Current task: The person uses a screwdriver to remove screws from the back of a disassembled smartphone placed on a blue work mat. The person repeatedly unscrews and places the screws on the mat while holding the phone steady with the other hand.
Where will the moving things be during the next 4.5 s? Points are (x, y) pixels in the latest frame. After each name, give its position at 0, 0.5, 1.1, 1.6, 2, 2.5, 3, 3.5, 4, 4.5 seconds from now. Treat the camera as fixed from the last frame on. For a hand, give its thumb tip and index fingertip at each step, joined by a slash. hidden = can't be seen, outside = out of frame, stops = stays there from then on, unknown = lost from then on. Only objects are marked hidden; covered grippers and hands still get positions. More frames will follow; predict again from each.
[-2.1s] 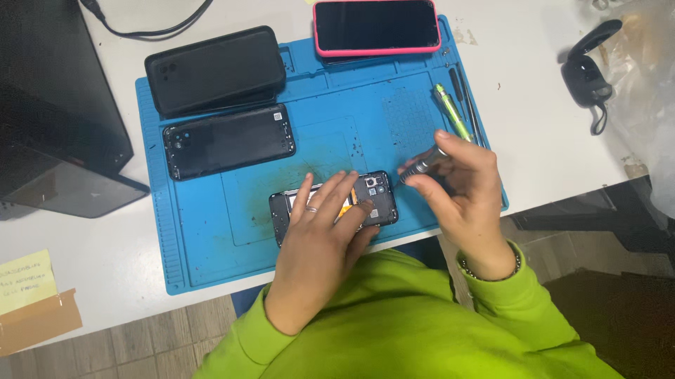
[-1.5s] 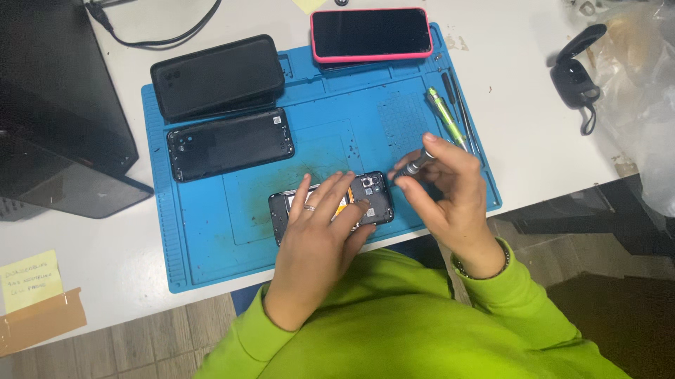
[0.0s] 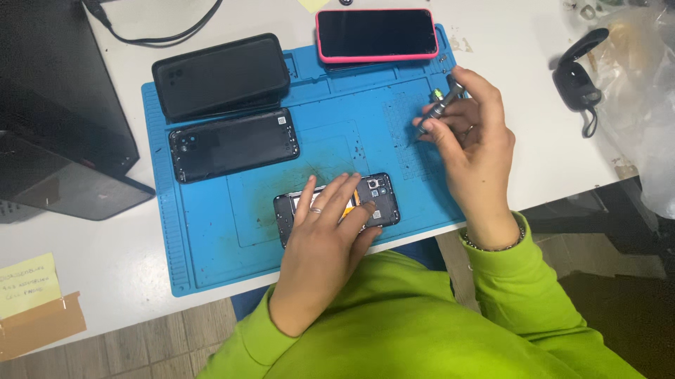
silver precision screwdriver: (439, 108) (449, 165) (442, 179) (436, 172) (435, 172) (436, 173) (436, 180) (441, 180) (437, 183) (426, 198)
left hand: (378, 226)/(369, 211) (377, 226)/(367, 214) (377, 226)/(369, 212) (376, 225)/(370, 211) (376, 226)/(368, 213) (377, 225)/(369, 211) (369, 226)/(380, 204) (362, 228)/(392, 206) stops
right hand: (426, 121)/(458, 74) (443, 174)/(480, 130) (439, 191)/(470, 147) (432, 183)/(458, 141) (432, 184)/(456, 141) (433, 184)/(457, 144) (431, 195)/(458, 154) (436, 192)/(469, 153) (432, 197)/(460, 157) (419, 209)/(447, 175)

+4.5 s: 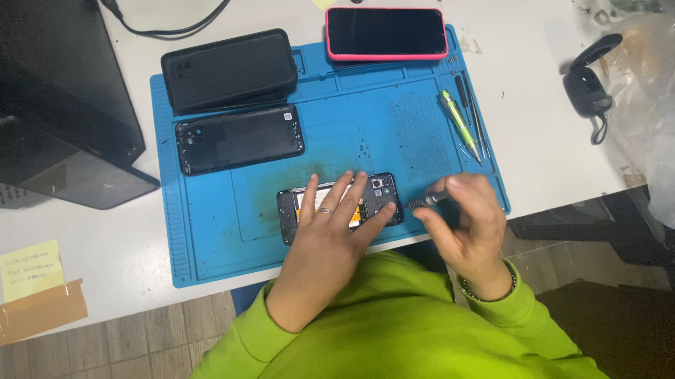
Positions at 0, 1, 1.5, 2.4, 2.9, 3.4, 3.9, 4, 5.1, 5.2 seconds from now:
silver precision screwdriver: (428, 199) (432, 188) (423, 196) (478, 165) (474, 169) (472, 168) (460, 155) (460, 145) (427, 90) (427, 90)
left hand: (362, 227)/(393, 207) (366, 228)/(391, 207) (376, 230)/(387, 204) (343, 235)/(360, 188) (354, 234)/(349, 176) (359, 235)/(358, 191) (373, 232)/(370, 202) (373, 232)/(370, 202) (372, 228)/(365, 211) (372, 227)/(366, 210)
right hand: (421, 210)/(450, 176) (415, 208)/(447, 170) (419, 209)/(443, 174) (478, 172)/(525, 126) (473, 176)/(517, 127) (468, 177)/(511, 128) (456, 161)/(496, 111) (456, 152)/(498, 99) (417, 100)/(441, 47) (417, 99)/(440, 47)

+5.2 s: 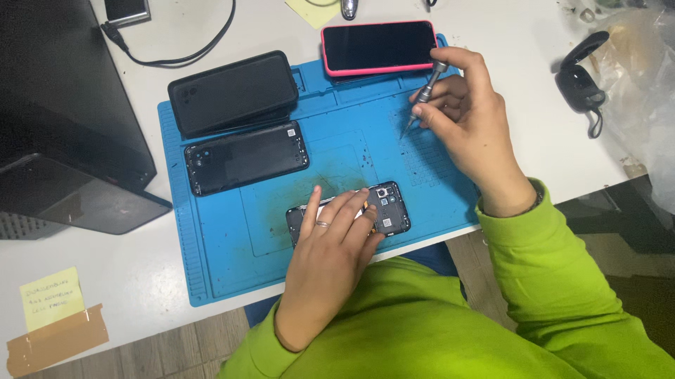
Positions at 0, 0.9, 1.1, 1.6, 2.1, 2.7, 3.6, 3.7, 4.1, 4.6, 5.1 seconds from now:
silver precision screwdriver: (424, 97) (422, 124) (412, 130) (406, 138) (397, 146) (396, 155) stops
right hand: (415, 107)/(434, 57) (418, 134)/(430, 82) (410, 141)/(415, 93) (403, 145)/(404, 102) (393, 161)/(394, 107) (389, 174)/(390, 122) (388, 173)/(389, 121) (391, 171)/(384, 125) (387, 174)/(384, 129) (383, 176)/(387, 126) (388, 171)/(388, 122)

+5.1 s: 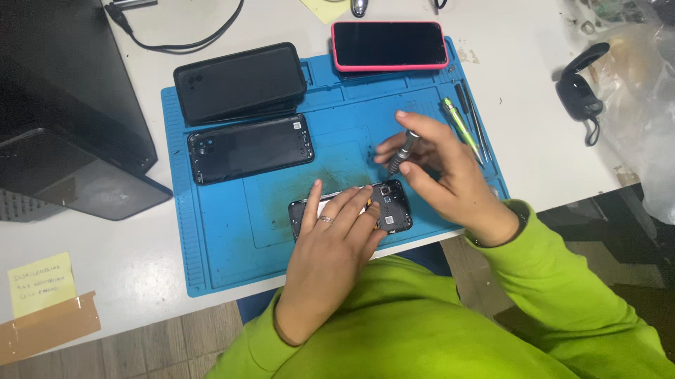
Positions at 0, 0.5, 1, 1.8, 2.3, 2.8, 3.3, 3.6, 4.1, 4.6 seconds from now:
silver precision screwdriver: (402, 154) (399, 153) (401, 157) (451, 110) (457, 108) (449, 108) (451, 110) (427, 127) (406, 142) (407, 142)
right hand: (395, 168)/(398, 120) (397, 169)/(392, 121) (398, 173)/(394, 126) (429, 126)/(473, 67) (442, 117)/(484, 64) (433, 121)/(468, 67) (435, 121)/(469, 71) (422, 139)/(441, 89) (402, 156)/(411, 104) (401, 157)/(411, 106)

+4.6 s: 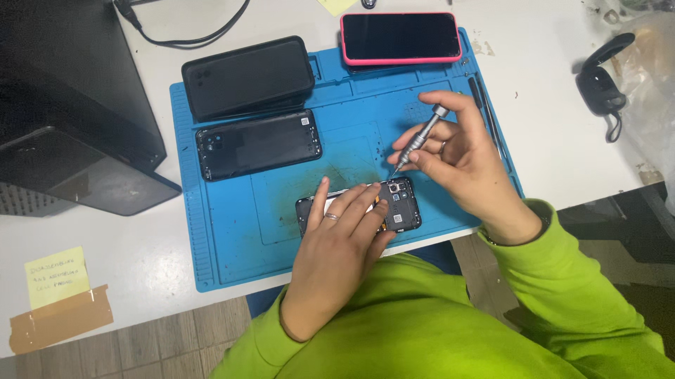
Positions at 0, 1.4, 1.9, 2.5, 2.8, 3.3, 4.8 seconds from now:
silver precision screwdriver: (418, 140) (407, 160) (409, 153) (407, 158) (408, 155) (403, 163) (511, 109)
left hand: (394, 230)/(386, 206) (393, 230)/(386, 206) (394, 230)/(386, 208) (394, 230)/(386, 208) (394, 231)/(386, 208) (394, 232)/(386, 209) (398, 236)/(386, 189)
right hand: (411, 156)/(422, 103) (405, 172)/(401, 126) (403, 170)/(405, 118) (405, 174)/(399, 126) (395, 179)/(402, 128) (394, 180)/(395, 134) (506, 109)/(564, 59)

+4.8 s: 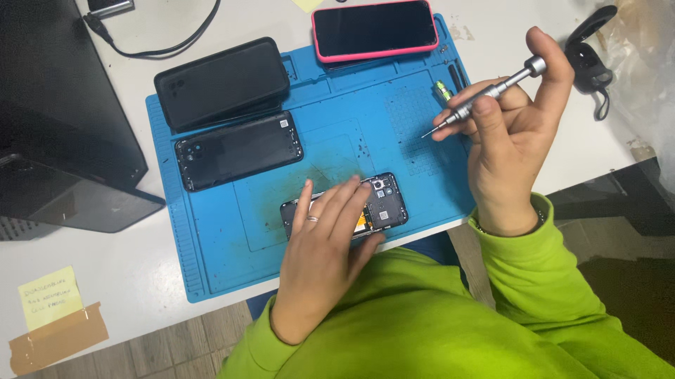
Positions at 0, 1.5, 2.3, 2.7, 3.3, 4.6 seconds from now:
silver precision screwdriver: (486, 96) (482, 97) (418, 207) (401, 206) (434, 163) (450, 102)
left hand: (384, 234)/(368, 187) (371, 228)/(374, 189) (368, 222)/(368, 195) (367, 223)/(365, 193) (368, 225)/(366, 198) (362, 235)/(374, 214)
right hand: (480, 96)/(537, 40) (475, 97)/(528, 43) (406, 221)/(437, 172) (394, 221)/(416, 171) (424, 172)/(461, 111) (432, 114)/(476, 54)

